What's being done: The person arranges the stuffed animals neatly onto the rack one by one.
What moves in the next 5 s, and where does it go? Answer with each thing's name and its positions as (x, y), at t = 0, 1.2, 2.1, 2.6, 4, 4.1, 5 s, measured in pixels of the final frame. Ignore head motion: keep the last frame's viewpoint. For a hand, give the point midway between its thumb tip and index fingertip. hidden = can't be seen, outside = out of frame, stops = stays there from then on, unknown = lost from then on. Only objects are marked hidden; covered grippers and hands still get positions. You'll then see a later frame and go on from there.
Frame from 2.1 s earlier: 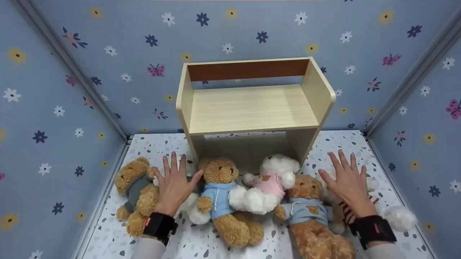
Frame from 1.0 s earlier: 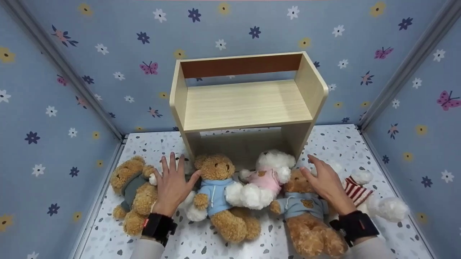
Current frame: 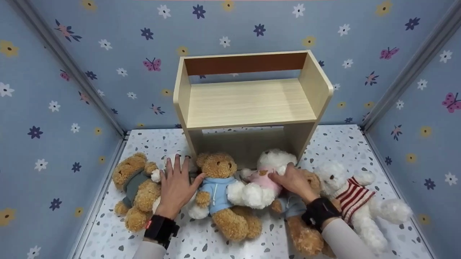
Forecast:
white teddy bear in pink shirt: (266, 179) (269, 173) (261, 166) (260, 162) (271, 142) stops
left hand: (190, 163) (238, 158) (246, 162) (247, 158) (247, 166) stops
right hand: (275, 167) (279, 165) (270, 156) (261, 161) (282, 132) (277, 131) (273, 158)

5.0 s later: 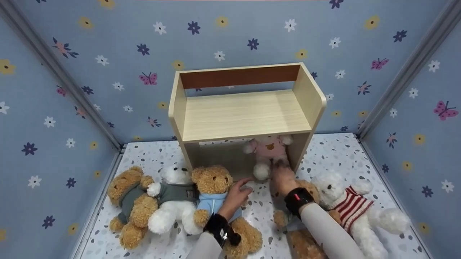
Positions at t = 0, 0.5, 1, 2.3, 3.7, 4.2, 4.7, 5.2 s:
brown teddy bear in blue hoodie: (217, 205) (217, 205) (221, 208) (234, 204) (239, 191) (236, 184) (230, 179) (230, 164)
left hand: (246, 180) (241, 180) (198, 182) (219, 176) (211, 184) (220, 186) (213, 180) (213, 163)
right hand: (270, 169) (269, 170) (271, 172) (243, 185) (247, 173) (246, 168) (246, 167) (237, 174)

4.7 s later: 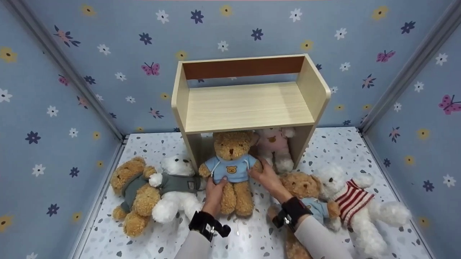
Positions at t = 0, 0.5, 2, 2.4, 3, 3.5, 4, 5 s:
brown teddy bear in blue hoodie: (232, 170) (232, 155) (243, 145) stops
left hand: (215, 171) (215, 155) unknown
right hand: (248, 159) (239, 165) (243, 163) (246, 167) (254, 176) (252, 171) (252, 176) (287, 170)

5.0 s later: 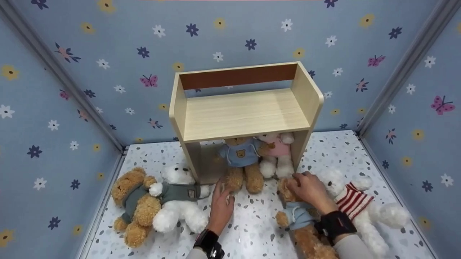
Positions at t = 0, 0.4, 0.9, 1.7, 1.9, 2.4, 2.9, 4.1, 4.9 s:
brown teddy bear in pale blue hoodie: (301, 215) (300, 216) (301, 216) (281, 202) (273, 198) (268, 195) (262, 196) (234, 185) (223, 171)
left hand: (228, 189) (226, 192) (228, 194) (245, 192) (246, 191) (258, 192) (252, 193) (220, 184) (209, 167)
right hand: (286, 175) (288, 183) (291, 184) (282, 171) (278, 167) (273, 165) (264, 164) (247, 180) (230, 181)

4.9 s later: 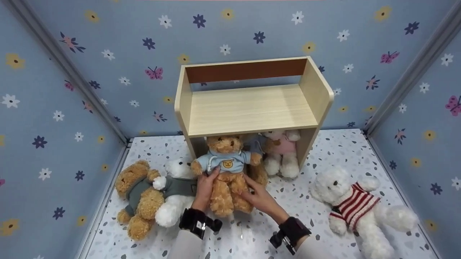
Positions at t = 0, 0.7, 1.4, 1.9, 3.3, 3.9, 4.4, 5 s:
brown teddy bear in pale blue hoodie: (227, 166) (218, 158) (224, 157) (222, 155) (221, 156) (221, 155) (219, 151) (219, 149)
left hand: (213, 162) (203, 162) (214, 168) (214, 165) (228, 168) (225, 168) (218, 160) (227, 162)
right hand: (234, 177) (226, 167) (229, 165) (235, 164) (245, 138) (256, 138) (259, 140) (255, 141)

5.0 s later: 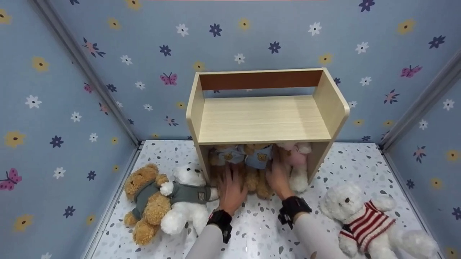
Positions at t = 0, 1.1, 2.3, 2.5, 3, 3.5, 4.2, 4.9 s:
white teddy bear in pink shirt: (295, 158) (295, 158) (293, 157) (290, 159) (288, 166) (287, 166) (294, 160) (294, 160)
left hand: (236, 171) (240, 183) (246, 194) (248, 192) (249, 191) (248, 192) (247, 196) (241, 201)
right hand: (265, 151) (259, 177) (287, 161) (282, 147) (273, 137) (279, 138) (295, 164) (345, 174)

